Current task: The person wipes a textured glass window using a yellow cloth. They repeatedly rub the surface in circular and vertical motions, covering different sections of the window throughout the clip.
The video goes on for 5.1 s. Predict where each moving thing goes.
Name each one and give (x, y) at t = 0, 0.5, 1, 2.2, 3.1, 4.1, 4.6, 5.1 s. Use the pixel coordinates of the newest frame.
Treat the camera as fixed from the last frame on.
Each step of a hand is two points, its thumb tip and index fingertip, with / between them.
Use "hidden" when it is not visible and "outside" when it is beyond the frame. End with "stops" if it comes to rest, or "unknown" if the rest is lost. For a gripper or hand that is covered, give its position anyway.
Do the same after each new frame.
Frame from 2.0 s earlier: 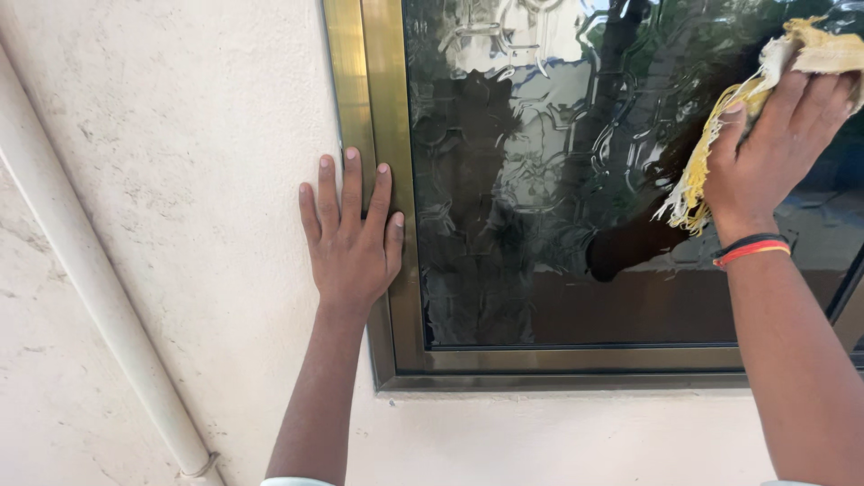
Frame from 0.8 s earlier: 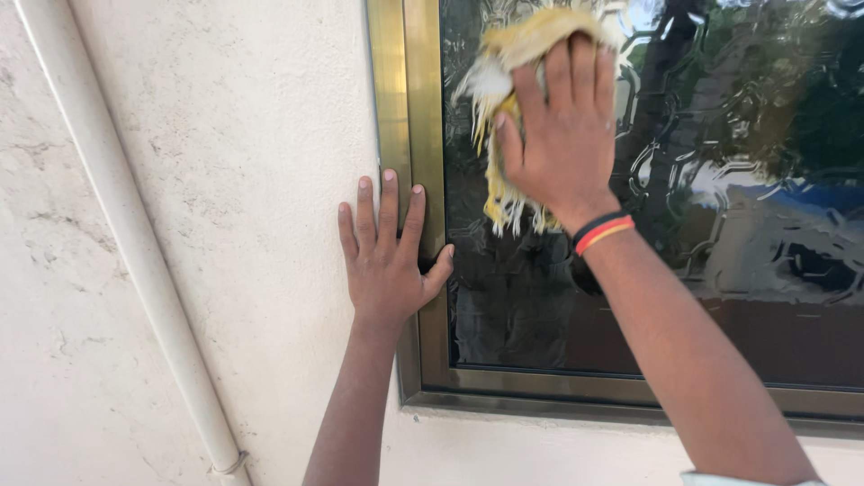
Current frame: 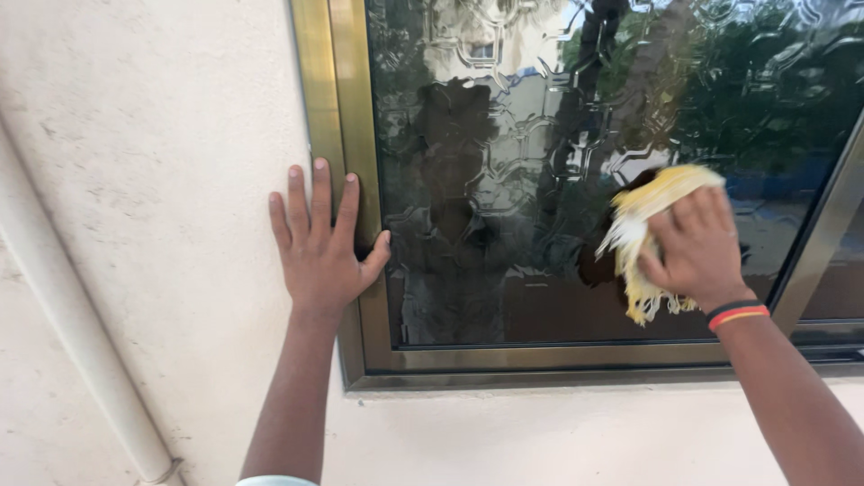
yellow fringed cloth: (653, 229) (674, 222) (672, 246) (648, 274) (593, 109) (489, 317) (666, 203) (570, 72)
right hand: (629, 255)/(636, 214) (652, 228)/(686, 182) (653, 250)/(695, 217) (630, 278)/(660, 244) (568, 115)/(611, 65) (493, 333)/(491, 310) (644, 214)/(667, 164) (539, 71)/(585, 9)

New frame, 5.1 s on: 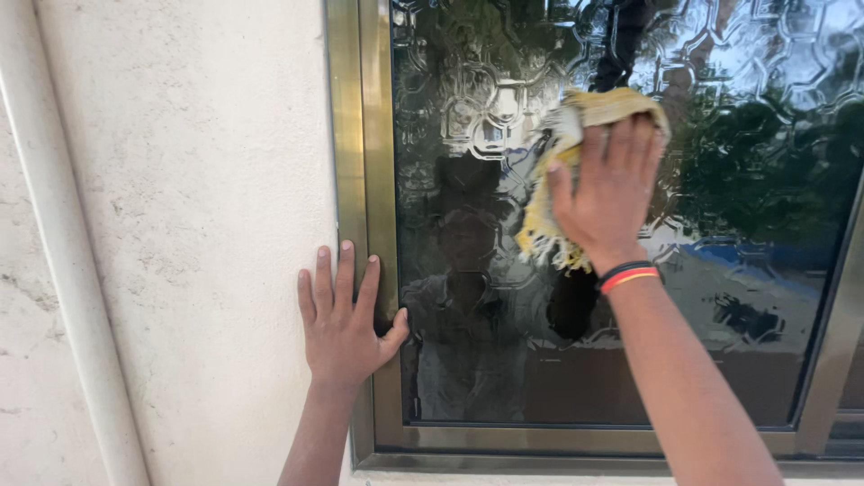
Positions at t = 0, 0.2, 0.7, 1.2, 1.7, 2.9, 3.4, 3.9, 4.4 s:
yellow fringed cloth: (583, 162) (502, 194) (460, 346) (612, 380) (717, 204) (531, 229) (501, 326) (510, 382) (724, 241)
left hand: (399, 309)/(372, 261) (399, 309)/(372, 260) (405, 310)/(378, 258) (405, 307)/(377, 260) (404, 309)/(376, 260) (394, 309)/(364, 259) (451, 254)/(431, 201) (451, 260)/(437, 209) (450, 262)/(437, 214)
right hand: (554, 161)/(595, 110) (473, 201)/(499, 154) (454, 367)/(451, 332) (606, 400)/(605, 368) (690, 218)/(725, 172) (502, 243)/(530, 196) (476, 340)/(494, 305) (518, 406)/(508, 374) (686, 250)/(726, 198)

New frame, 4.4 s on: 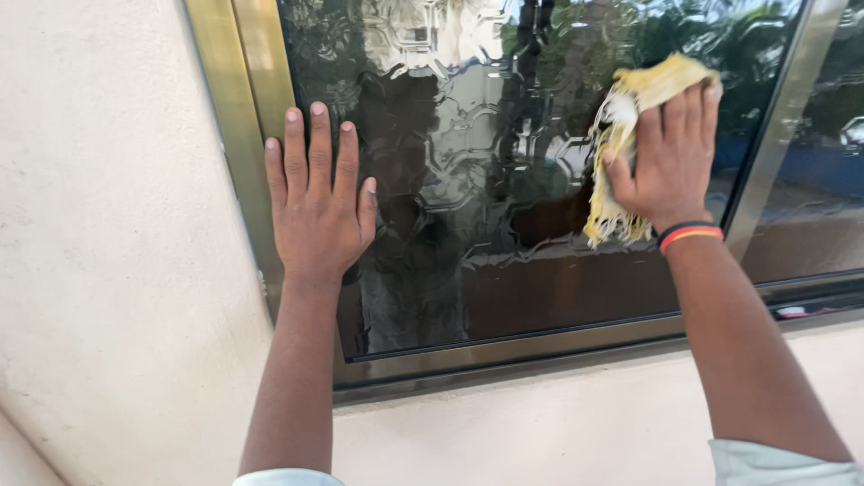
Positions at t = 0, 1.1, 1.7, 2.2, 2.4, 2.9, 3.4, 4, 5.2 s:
yellow fringed cloth: (640, 135) (464, 288) (640, 243) (650, 114) (528, 120) (442, 290) (626, 209) (692, 160) hidden
sliding textured glass window pane: (527, 169) (527, 169) (527, 169) (527, 169) (527, 169) (527, 169) (527, 169) (531, 167) (538, 148)
left hand: (367, 178)/(345, 123) (353, 178)/(337, 126) (351, 178)/(333, 126) (355, 177)/(336, 126) (355, 178)/(337, 126) (357, 177)/(338, 128) (357, 181)/(338, 132) (355, 186)/(334, 142) (284, 46)/(250, 55)
right hand: (605, 148)/(642, 90) (462, 304)/(463, 283) (620, 258)/(630, 217) (632, 119)/(678, 68) (510, 128)/(549, 71) (438, 307)/(441, 282) (607, 230)/(615, 189) (663, 168)/(705, 115) unknown

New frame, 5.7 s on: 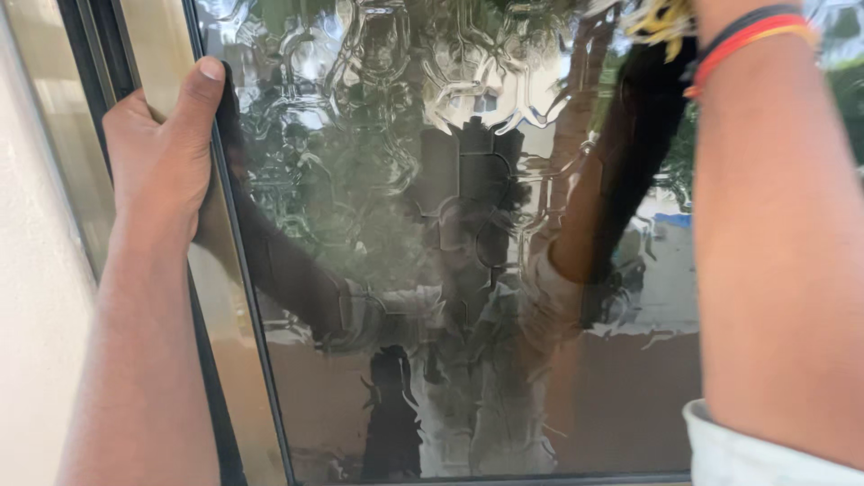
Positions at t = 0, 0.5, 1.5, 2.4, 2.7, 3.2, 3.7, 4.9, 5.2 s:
yellow fringed cloth: hidden hidden (463, 372) (647, 223) (781, 71) outside hidden (334, 411) (327, 302)
sliding textured glass window pane: (527, 229) (540, 217) (538, 221) (556, 174) (564, 161) (538, 167) (551, 188) (575, 203) (577, 193)
left hand: (215, 67)/(214, 90) (231, 68)/(221, 84) (230, 72)/(214, 83) (266, 71)/(241, 91) (267, 67)/(247, 89) (254, 72)/(271, 83) (203, 67)/(244, 131) (213, 76)/(260, 125) (215, 73)/(263, 128)

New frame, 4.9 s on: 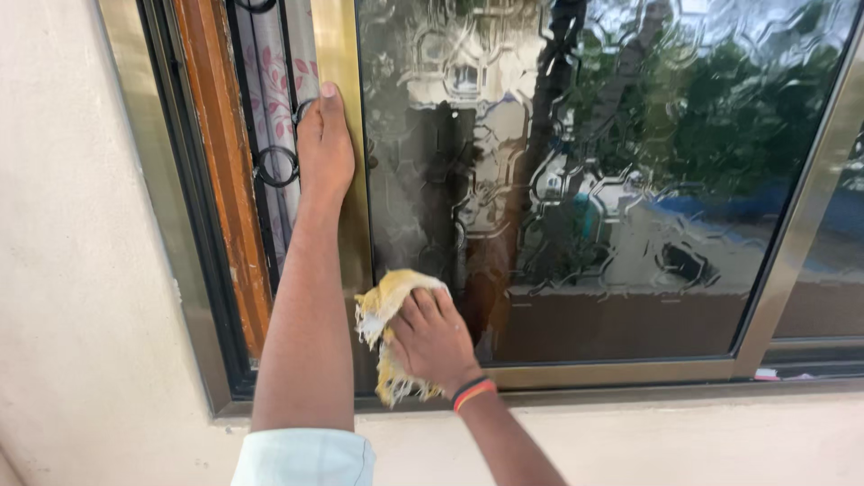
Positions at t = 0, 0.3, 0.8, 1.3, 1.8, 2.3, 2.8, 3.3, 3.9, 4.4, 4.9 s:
yellow fringed cloth: (397, 327) (399, 248) (387, 122) outside outside outside outside outside outside (329, 36) (475, 131)
sliding textured glass window pane: (574, 182) (576, 176) (587, 163) (591, 115) (568, 80) (557, 81) (559, 41) (576, 26) (559, 19) (538, 34) (526, 58)
left hand: (328, 86)/(349, 119) (331, 85)/(352, 121) (335, 84)/(360, 106) (341, 64)/(364, 82) outside outside outside outside outside/(287, 19) outside/(271, 4) outside/(269, 12)
right hand: (388, 334)/(392, 306) (392, 261)/(389, 224) (381, 124)/(380, 74) outside outside outside outside outside outside (314, 35)/outside (470, 145)/(466, 108)

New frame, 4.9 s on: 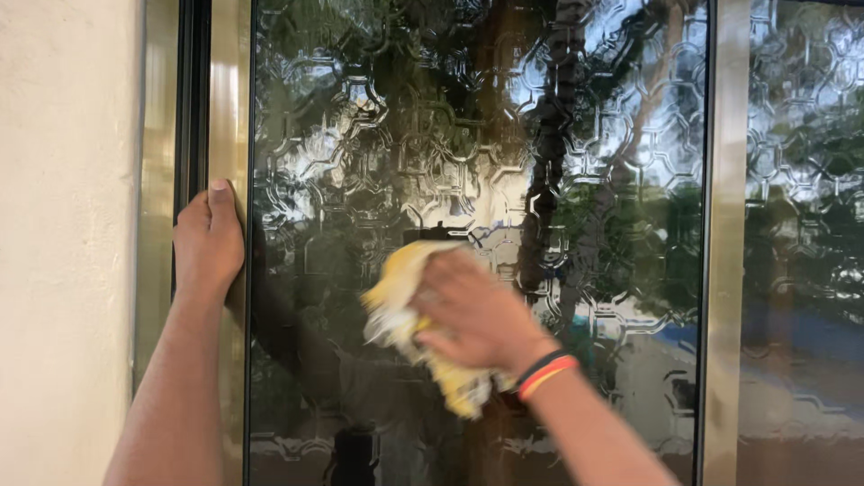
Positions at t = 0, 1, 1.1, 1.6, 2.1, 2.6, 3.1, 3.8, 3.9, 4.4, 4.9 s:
yellow fringed cloth: (425, 317) (600, 102) (573, 102) (476, 184) (468, 250) (462, 278) (462, 323) (627, 244) (644, 223) (641, 141) (571, 102)
sliding textured glass window pane: (475, 243) (500, 216) (500, 219) (484, 239) (465, 237) (449, 244) (463, 254) (467, 228) (471, 223) (490, 220) (491, 229)
left hand: (219, 181)/(229, 217) (215, 176)/(229, 214) (216, 179)/(229, 220) (219, 180)/(228, 219) (224, 175)/(228, 215) (252, 191)/(207, 214) (240, 232)/(227, 203) (220, 247)/(227, 208) stops
right hand: (419, 334)/(415, 294) (574, 92)/(605, 54) (538, 92)/(569, 49) (444, 186)/(458, 138) (444, 255)/(452, 214) (441, 286)/(443, 244) (441, 336)/(444, 301) (591, 251)/(603, 197) (607, 223)/(624, 172) (611, 139)/(648, 100) (541, 98)/(581, 54)

